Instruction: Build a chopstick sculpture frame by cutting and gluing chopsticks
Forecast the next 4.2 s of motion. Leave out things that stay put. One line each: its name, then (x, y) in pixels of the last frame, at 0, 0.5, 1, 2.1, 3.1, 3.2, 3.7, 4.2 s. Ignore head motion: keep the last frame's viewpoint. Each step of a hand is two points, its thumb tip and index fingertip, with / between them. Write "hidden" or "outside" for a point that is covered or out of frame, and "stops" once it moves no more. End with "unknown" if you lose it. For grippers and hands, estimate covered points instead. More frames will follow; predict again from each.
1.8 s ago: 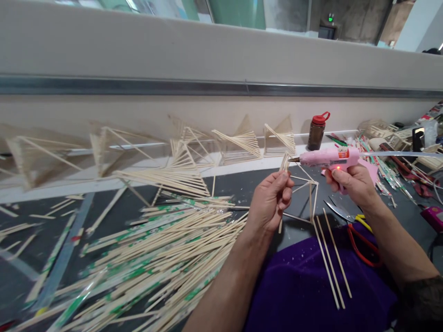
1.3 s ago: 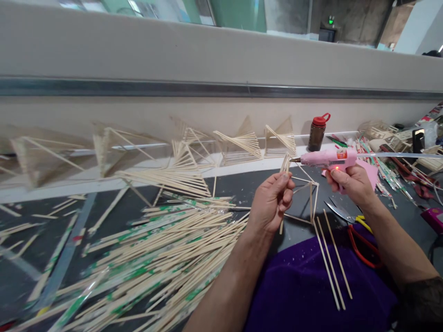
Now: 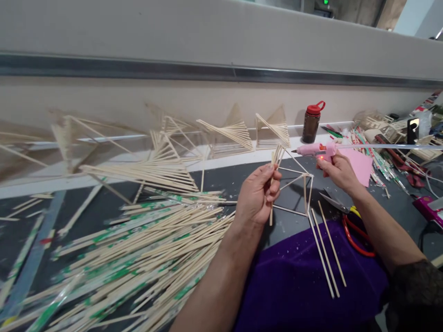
pink hot glue gun: (319, 151) (316, 152) (315, 152) (314, 153) (359, 160) (358, 162) (356, 165) (350, 167)
single wooden chopstick: (275, 187) (275, 187) (276, 187) (277, 187) (287, 192) (289, 193) (291, 195) (288, 199)
left hand: (277, 166)/(277, 168) (278, 166)/(277, 169) (280, 167)/(279, 170) (280, 168)/(281, 171) (291, 171)/(294, 173) (294, 172)/(296, 174) (297, 174)/(297, 177) (298, 176)/(296, 178)
right hand: (317, 159)/(318, 168) (313, 161)/(317, 172) (312, 161)/(316, 172) (312, 161)/(314, 171) (361, 165)/(361, 165) (361, 166)/(359, 167) (359, 174)/(356, 169) (364, 172)/(363, 167)

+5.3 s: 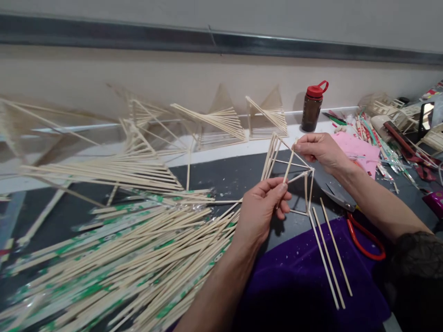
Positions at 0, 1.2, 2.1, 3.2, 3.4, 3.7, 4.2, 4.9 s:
single wooden chopstick: (286, 177) (275, 169) (275, 169) (276, 170) stops
left hand: (292, 184)/(287, 184) (274, 186)/(273, 196) (274, 183)/(273, 194) (276, 183)/(274, 193) (275, 184)/(275, 192) (268, 191)/(267, 191) (259, 198)/(259, 195) (266, 199)/(266, 202)
right hand: (292, 146)/(297, 151) (284, 140)/(280, 150) (283, 139)/(280, 152) (282, 139)/(284, 153) (282, 139)/(282, 151) (284, 140)/(283, 150) stops

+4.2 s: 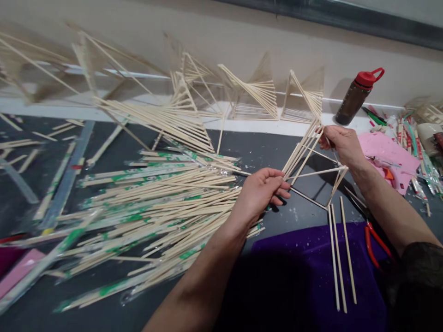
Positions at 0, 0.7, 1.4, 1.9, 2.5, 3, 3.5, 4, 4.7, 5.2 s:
left hand: (283, 179)/(283, 177) (288, 182)/(287, 185) stops

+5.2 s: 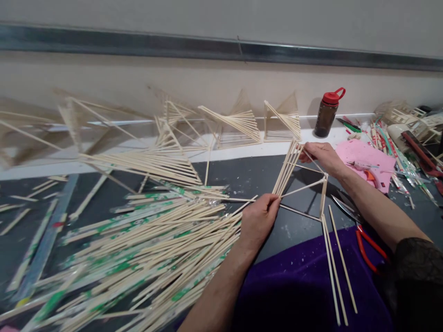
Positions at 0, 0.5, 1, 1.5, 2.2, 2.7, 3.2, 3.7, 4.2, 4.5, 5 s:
single wooden chopstick: (291, 172) (294, 171) (297, 173) (296, 177) (292, 184) (293, 180) stops
left hand: (277, 200)/(278, 201) (282, 199)/(282, 199) (287, 198)/(289, 199) (289, 201)/(291, 201) (293, 191)/(290, 182) (303, 198)/(301, 189) (302, 202)/(298, 195) stops
right hand: (303, 144)/(299, 155) (337, 152)/(329, 161) (294, 194)/(295, 186) (299, 188)/(296, 183) (297, 198)/(288, 187) (299, 193)/(293, 186) (299, 203)/(300, 193) (298, 206)/(298, 199) (298, 206)/(298, 198) (299, 204)/(297, 199) (375, 182)/(371, 185)

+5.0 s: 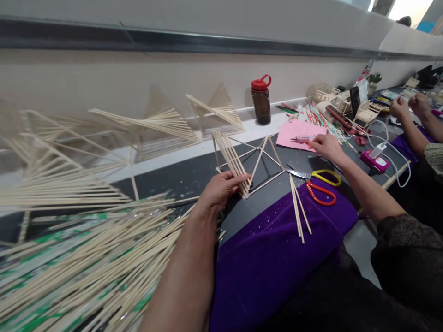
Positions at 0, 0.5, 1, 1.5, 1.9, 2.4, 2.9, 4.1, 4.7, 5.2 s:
pink hot glue gun: (308, 140) (312, 134) (316, 125) (281, 172) (278, 174) (277, 176) stops

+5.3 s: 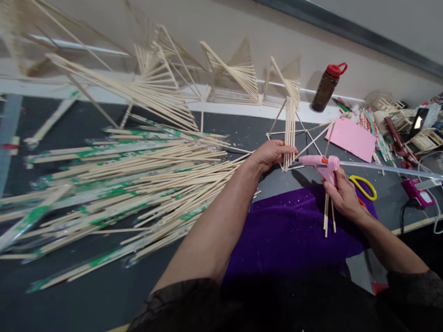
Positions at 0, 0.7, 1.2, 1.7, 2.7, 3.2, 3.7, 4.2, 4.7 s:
pink hot glue gun: (323, 163) (323, 162) (323, 163) (329, 162) (326, 163) (323, 163) (332, 161) (346, 158) (338, 161)
right hand: (325, 183)/(324, 164) (325, 182)/(323, 168) (325, 183)/(323, 168) (331, 181)/(328, 175) (328, 183)/(326, 173) (326, 182)/(324, 170) (333, 180)/(331, 172) (344, 177)/(344, 169) (338, 181)/(337, 170)

